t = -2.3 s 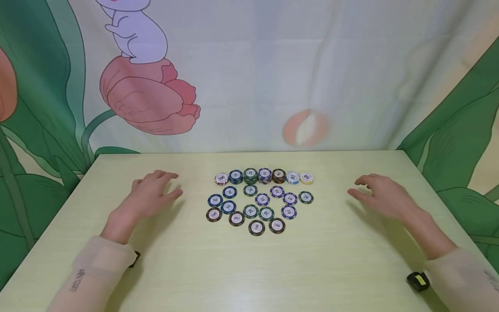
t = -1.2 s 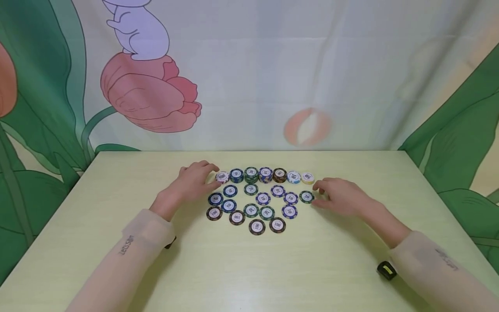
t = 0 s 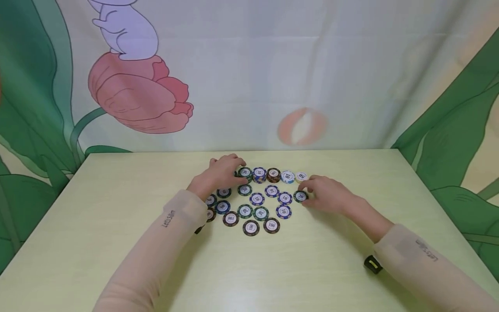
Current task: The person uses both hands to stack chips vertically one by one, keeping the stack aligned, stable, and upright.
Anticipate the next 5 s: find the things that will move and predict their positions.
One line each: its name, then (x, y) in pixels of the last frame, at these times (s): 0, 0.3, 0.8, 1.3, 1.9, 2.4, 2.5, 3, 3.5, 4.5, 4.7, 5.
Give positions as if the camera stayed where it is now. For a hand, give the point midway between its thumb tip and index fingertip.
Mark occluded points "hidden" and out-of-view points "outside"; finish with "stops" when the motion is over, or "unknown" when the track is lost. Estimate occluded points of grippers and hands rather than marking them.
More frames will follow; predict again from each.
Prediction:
green poker chip: (301, 197) (301, 196) (301, 197) (301, 197) (301, 196) (297, 192) (295, 189) (274, 183) (259, 181) (246, 179) stops
right hand: (290, 193) (290, 193) (290, 194) (291, 194) (292, 195) (289, 190) (286, 188) (267, 181) (254, 179) (244, 180) stops

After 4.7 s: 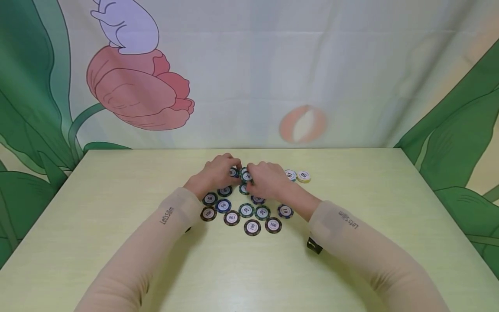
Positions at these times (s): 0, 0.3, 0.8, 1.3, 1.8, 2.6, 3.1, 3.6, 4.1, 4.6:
left hand: (236, 174) (236, 174) (237, 173) (237, 174) (237, 173) (237, 173) (238, 172) (243, 172) (252, 172) (252, 172)
right hand: (245, 178) (246, 175) (245, 174) (246, 174) (246, 173) (268, 184) (277, 195) (274, 203) (266, 201) (272, 201)

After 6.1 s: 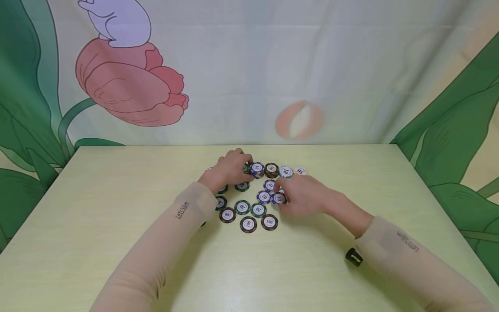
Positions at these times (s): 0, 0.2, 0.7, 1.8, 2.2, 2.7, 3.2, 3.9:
purple poker chip: (279, 198) (275, 190) (267, 173) (261, 169) (260, 170) (258, 168) stops
right hand: (269, 194) (267, 187) (259, 172) (256, 170) (257, 171) (257, 169) (256, 169) (259, 172)

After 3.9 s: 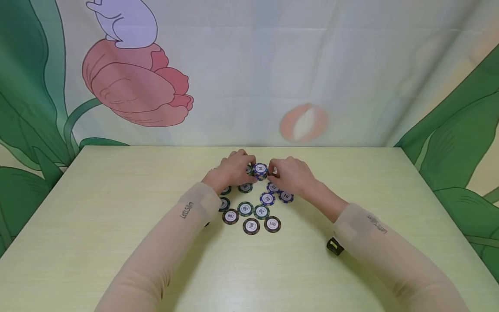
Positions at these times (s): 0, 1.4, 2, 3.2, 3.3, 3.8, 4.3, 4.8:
purple poker chip: (286, 197) (286, 196) (285, 195) (263, 169) stops
right hand: (263, 173) (279, 194) (279, 194) (259, 171) (258, 171) (257, 169) (258, 169) (261, 169)

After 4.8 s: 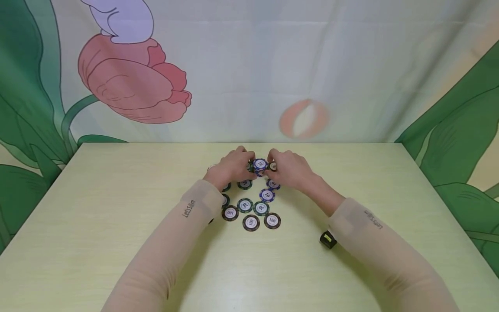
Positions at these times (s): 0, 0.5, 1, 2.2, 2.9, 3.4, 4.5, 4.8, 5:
purple poker chip: (273, 184) (273, 184) (275, 184) (279, 187) (270, 168) (265, 165) (262, 165) stops
right hand: (260, 166) (265, 180) (269, 183) (273, 184) (265, 169) (261, 167) stops

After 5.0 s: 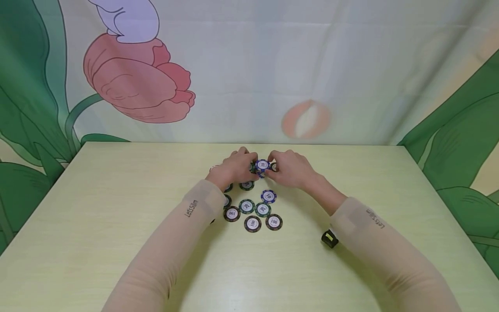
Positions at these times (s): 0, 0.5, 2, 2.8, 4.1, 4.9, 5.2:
purple poker chip: (268, 197) (268, 197) (270, 191) (270, 191) (267, 166) (265, 164) (263, 163)
right hand: (261, 167) (260, 166) (265, 188) (267, 189) (262, 167) stops

